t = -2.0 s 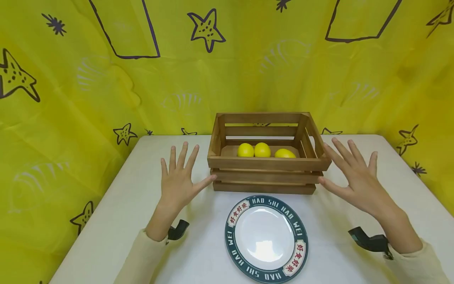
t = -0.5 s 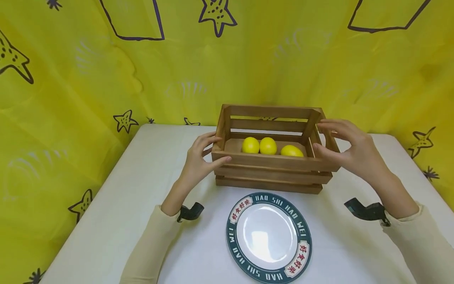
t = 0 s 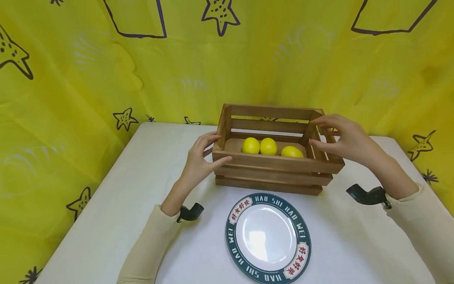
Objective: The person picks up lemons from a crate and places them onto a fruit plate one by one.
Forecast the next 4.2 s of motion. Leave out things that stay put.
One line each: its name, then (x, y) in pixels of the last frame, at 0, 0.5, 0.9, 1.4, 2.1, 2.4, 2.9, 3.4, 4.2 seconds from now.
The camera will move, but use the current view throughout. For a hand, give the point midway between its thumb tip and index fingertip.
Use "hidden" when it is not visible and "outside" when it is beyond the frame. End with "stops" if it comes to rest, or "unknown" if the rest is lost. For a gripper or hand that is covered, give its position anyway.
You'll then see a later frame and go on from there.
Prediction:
right hand: (317, 135) (314, 126) (303, 117) (284, 125) (260, 120) (250, 125) (250, 126) (256, 132) (268, 148)

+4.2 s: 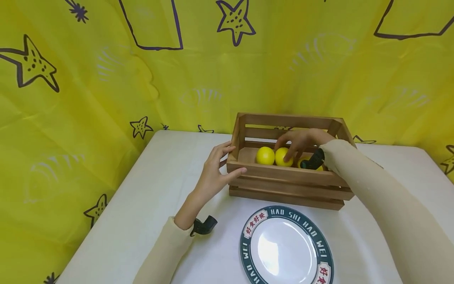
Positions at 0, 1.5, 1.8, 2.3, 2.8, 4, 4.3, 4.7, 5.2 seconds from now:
yellow lemon: (284, 157) (282, 153) (279, 149) (272, 140) (269, 133) (275, 160) (275, 176) (272, 196) (268, 217)
right hand: (283, 157) (282, 151) (279, 146) (275, 138) (272, 130) (278, 159) (278, 173) (274, 196) (270, 218)

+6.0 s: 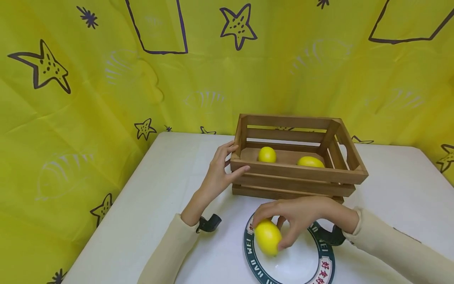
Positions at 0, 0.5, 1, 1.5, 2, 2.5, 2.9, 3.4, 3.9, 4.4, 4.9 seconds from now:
yellow lemon: (268, 237) (267, 246) (264, 245) stops
right hand: (268, 239) (267, 248) (265, 245) (266, 242) (271, 232) (280, 210) (285, 199) (283, 178) (283, 152) (280, 135) (274, 126)

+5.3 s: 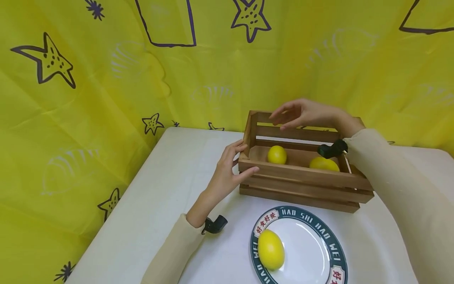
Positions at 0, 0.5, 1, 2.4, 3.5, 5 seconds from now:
yellow lemon: (277, 155) (277, 155) (277, 155) (288, 160) (288, 158) (280, 142)
right hand: (281, 124) (279, 135) (279, 144) (288, 162) (288, 162) (281, 141)

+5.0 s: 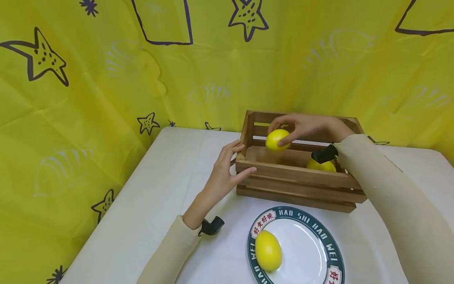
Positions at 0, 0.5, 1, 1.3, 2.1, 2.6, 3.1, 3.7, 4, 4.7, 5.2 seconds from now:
yellow lemon: (278, 140) (274, 137) (269, 139) (268, 144) (280, 172) (290, 198) (298, 223) (298, 237) (298, 240) (295, 249) (295, 250)
right hand: (278, 140) (275, 136) (271, 139) (271, 145) (285, 179) (298, 208) (305, 233) (304, 246) (304, 247) (301, 257) (297, 248)

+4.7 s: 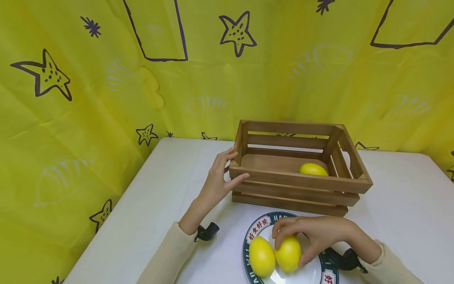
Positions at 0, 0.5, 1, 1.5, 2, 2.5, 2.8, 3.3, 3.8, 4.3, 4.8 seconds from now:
right hand: (291, 259) (287, 250) (291, 237) (304, 230) (328, 206) (336, 173) (333, 166) (320, 160) (312, 162) (312, 168) (316, 173)

